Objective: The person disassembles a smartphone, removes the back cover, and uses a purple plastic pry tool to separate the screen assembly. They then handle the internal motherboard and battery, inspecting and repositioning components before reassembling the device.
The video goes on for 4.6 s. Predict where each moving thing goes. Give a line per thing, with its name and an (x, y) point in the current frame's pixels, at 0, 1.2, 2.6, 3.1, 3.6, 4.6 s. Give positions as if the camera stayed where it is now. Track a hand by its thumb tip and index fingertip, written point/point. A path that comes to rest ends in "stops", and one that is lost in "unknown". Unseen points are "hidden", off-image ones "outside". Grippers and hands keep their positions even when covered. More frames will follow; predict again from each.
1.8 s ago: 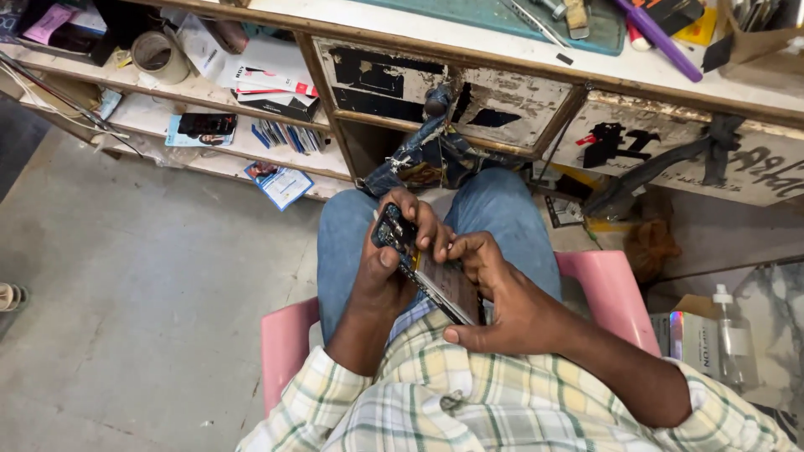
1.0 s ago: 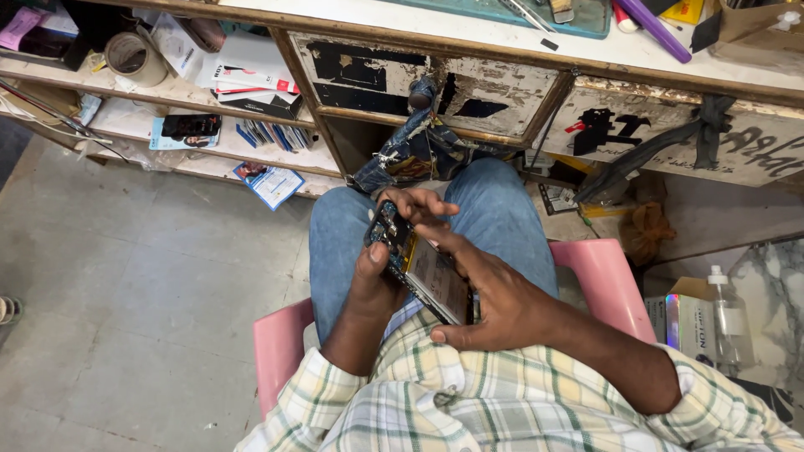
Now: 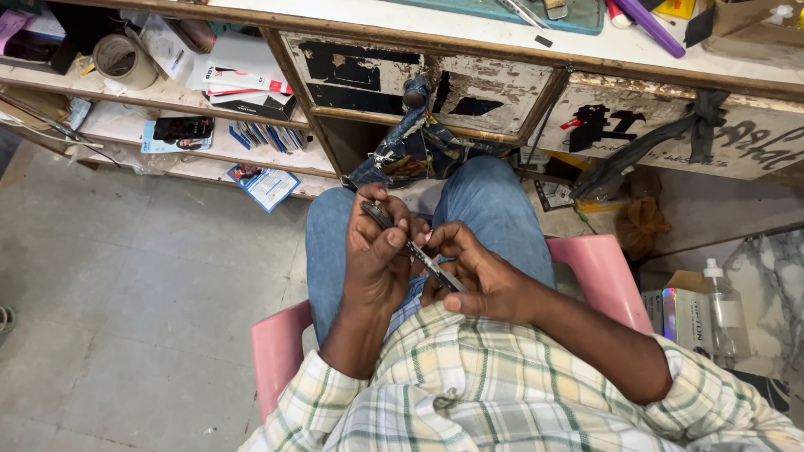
opened smartphone with exposed battery: (415, 250) (424, 268) (428, 268) stops
left hand: (397, 231)/(383, 193) (440, 230)/(410, 203) (450, 234)/(419, 203) stops
right hand: (446, 303)/(426, 246) (453, 269)/(448, 266) (458, 271)/(458, 270) (457, 271)/(458, 271) (458, 270)/(464, 273) (458, 271)/(466, 274)

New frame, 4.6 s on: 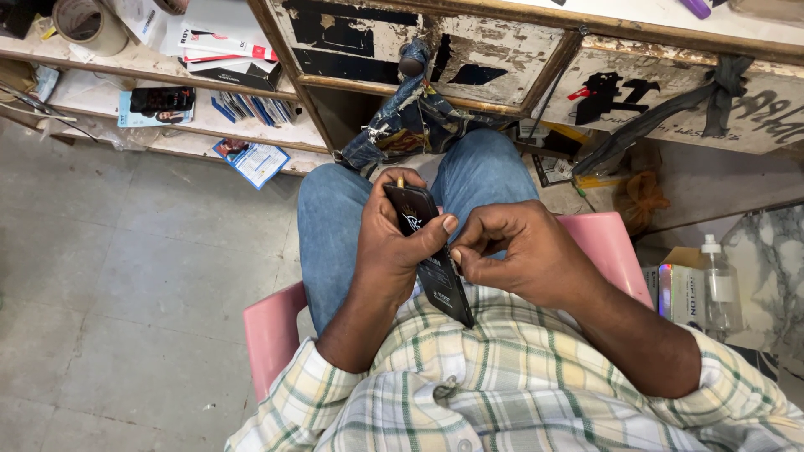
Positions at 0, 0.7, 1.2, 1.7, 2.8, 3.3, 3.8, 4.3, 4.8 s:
opened smartphone with exposed battery: (430, 255) (429, 256) (428, 256) (428, 256) (409, 213) (422, 185) (401, 200) (390, 203) (382, 207)
left hand: (454, 220)/(421, 185) (452, 220)/(421, 187) (451, 219)/(420, 187) (452, 219)/(420, 186) (385, 173)/(379, 147) (416, 193)/(408, 163) (348, 191)/(398, 150) (326, 198)/(390, 144) (319, 192)/(386, 134)

